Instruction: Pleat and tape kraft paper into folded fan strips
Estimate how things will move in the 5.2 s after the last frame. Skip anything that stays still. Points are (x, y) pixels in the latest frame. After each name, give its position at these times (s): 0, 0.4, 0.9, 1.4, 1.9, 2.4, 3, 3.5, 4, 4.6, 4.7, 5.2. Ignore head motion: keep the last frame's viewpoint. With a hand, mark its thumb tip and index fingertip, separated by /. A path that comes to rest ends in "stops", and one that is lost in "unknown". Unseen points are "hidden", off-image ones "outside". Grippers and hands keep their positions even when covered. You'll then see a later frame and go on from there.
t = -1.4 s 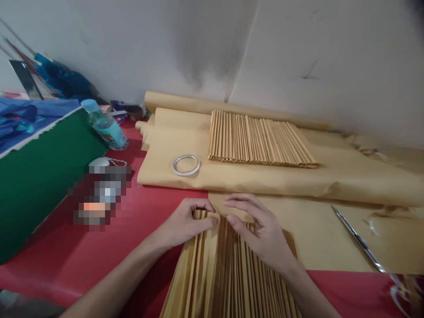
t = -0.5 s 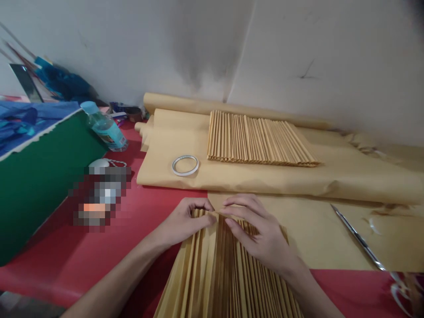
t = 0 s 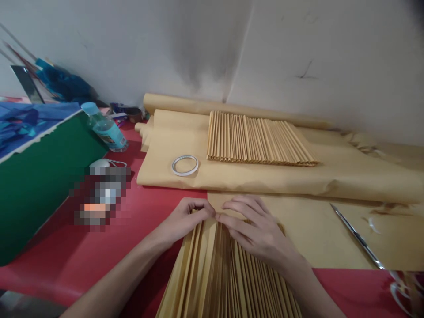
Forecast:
pleated kraft paper sheet: (227, 268) (226, 269) (231, 272) (229, 264) (236, 252) (241, 254) (244, 259) (248, 260) (247, 259) stops
left hand: (214, 213)/(213, 221) (213, 210)/(210, 219) (213, 201)/(207, 210) (208, 199)/(203, 206) (204, 201)/(210, 192) (224, 250)/(221, 254) (222, 253)/(222, 256) (228, 265)/(223, 263) (227, 266)/(224, 265) (221, 259)/(227, 267) (222, 260)/(228, 266) (222, 265)/(228, 269)
right hand: (231, 220)/(218, 218) (226, 222)/(214, 215) (223, 219)/(219, 212) (217, 256)/(215, 259) (232, 251)/(229, 256) (249, 262)/(243, 271) (261, 305)/(255, 301) (270, 316)/(262, 316) (245, 289)/(239, 287) (237, 273)/(231, 275) (236, 269)/(231, 272) (239, 283)/(230, 279)

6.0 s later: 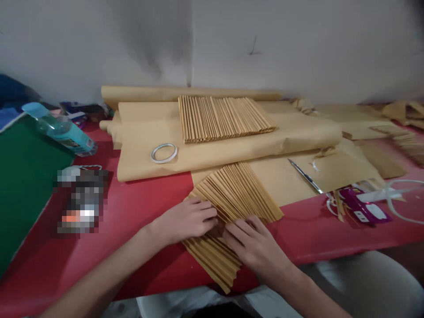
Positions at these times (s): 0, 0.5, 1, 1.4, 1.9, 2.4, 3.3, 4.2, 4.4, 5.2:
left hand: (213, 224)/(213, 223) (215, 226)/(215, 224) (213, 223)/(211, 228) (213, 225)/(209, 230) (207, 220)/(206, 225) (208, 221)/(206, 223) (203, 214)/(200, 218) (205, 216)/(203, 217) (207, 216)/(202, 217) (201, 216)/(202, 218)
right hand: (230, 235)/(225, 237) (223, 225)/(222, 231) (224, 225)/(222, 229) (223, 225)/(220, 227) (220, 225)/(218, 230) (219, 223)/(216, 229) (213, 217)/(212, 225) (214, 228)/(206, 225) (214, 229)/(207, 227) (212, 217)/(212, 224)

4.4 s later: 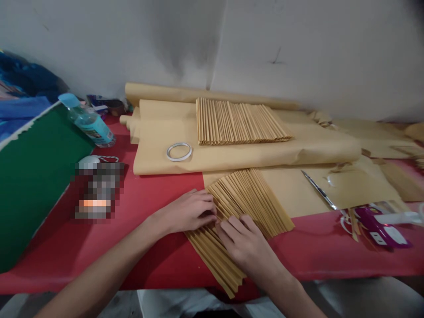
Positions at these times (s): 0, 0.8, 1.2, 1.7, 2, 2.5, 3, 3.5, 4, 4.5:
left hand: (217, 219)/(212, 219) (211, 218)/(211, 219) (214, 220)/(212, 221) (218, 222)/(214, 222) (219, 223)/(214, 223) (217, 225)/(216, 224) (221, 227)/(218, 227) (222, 228)/(218, 227) (221, 227)/(219, 227) (219, 227)/(221, 220)
right hand: (224, 231)/(216, 229) (221, 220)/(221, 227) (224, 222)/(224, 231) (227, 225)/(227, 234) (228, 226)/(229, 237) (228, 225)/(227, 236) (232, 233)/(233, 242) (237, 241)/(236, 246) (243, 246)/(241, 250) (236, 239)/(235, 237)

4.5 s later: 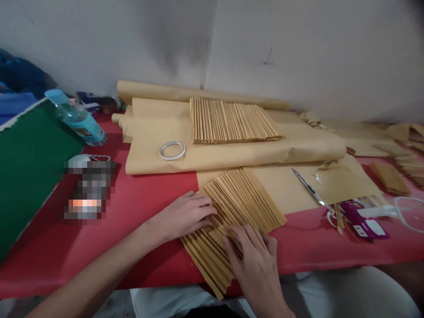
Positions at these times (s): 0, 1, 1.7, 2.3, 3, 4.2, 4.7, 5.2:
pleated kraft paper sheet: (229, 221) (228, 220) (226, 220) (227, 218) (228, 219) (231, 209) (228, 207) (223, 197)
left hand: (212, 224)/(214, 217) (210, 219)/(211, 217) (209, 220)/(212, 218) (206, 216)/(207, 218) (205, 222)/(213, 219) (211, 220)/(214, 216) (210, 219)/(218, 210) (213, 224)/(227, 202)
right hand: (228, 235)/(227, 233) (224, 225)/(219, 226) (216, 226)/(218, 230) (224, 233)/(222, 236) (227, 233)/(222, 233) (222, 229)/(217, 228) (220, 230)/(227, 210) (228, 221)/(224, 202)

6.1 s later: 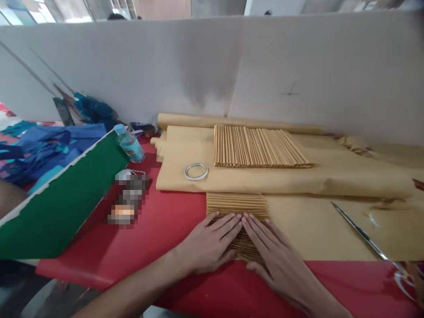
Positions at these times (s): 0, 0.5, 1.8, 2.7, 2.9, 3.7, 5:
pleated kraft paper sheet: (238, 221) (238, 215) (239, 218) (238, 227) (237, 228) (237, 229) (254, 187)
left hand: (236, 254)/(244, 223) (227, 236)/(235, 216) (227, 230)/(233, 224) (231, 231)/(228, 233) (229, 231)/(228, 231) (213, 228)/(216, 226) (237, 195)/(226, 185)
right hand: (242, 259)/(242, 222) (250, 236)/(238, 222) (250, 229)/(238, 216) (249, 231)/(242, 232) (249, 234)/(242, 228) (261, 231)/(252, 226) (260, 203)/(248, 197)

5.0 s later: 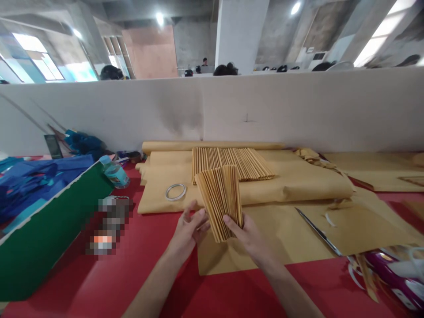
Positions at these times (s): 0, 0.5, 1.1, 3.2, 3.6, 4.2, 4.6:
pleated kraft paper sheet: (220, 201) (224, 198) (208, 170) (229, 164) (228, 155) (226, 163) (225, 166)
stack of pleated kraft paper: (232, 163) (232, 163) (232, 163) (229, 169) (228, 162) (226, 167) (224, 170)
left hand: (205, 210)/(201, 202) (190, 201)/(187, 199) (194, 160)/(191, 161) (206, 159)/(203, 160) (198, 155)/(197, 157) (222, 174)/(221, 162) (219, 177)/(219, 165)
right hand: (223, 215)/(218, 211) (263, 199)/(260, 204) (231, 203)/(227, 203) (248, 162)/(251, 162) (254, 153)/(253, 157) (230, 171)/(230, 160) (230, 173)/(230, 162)

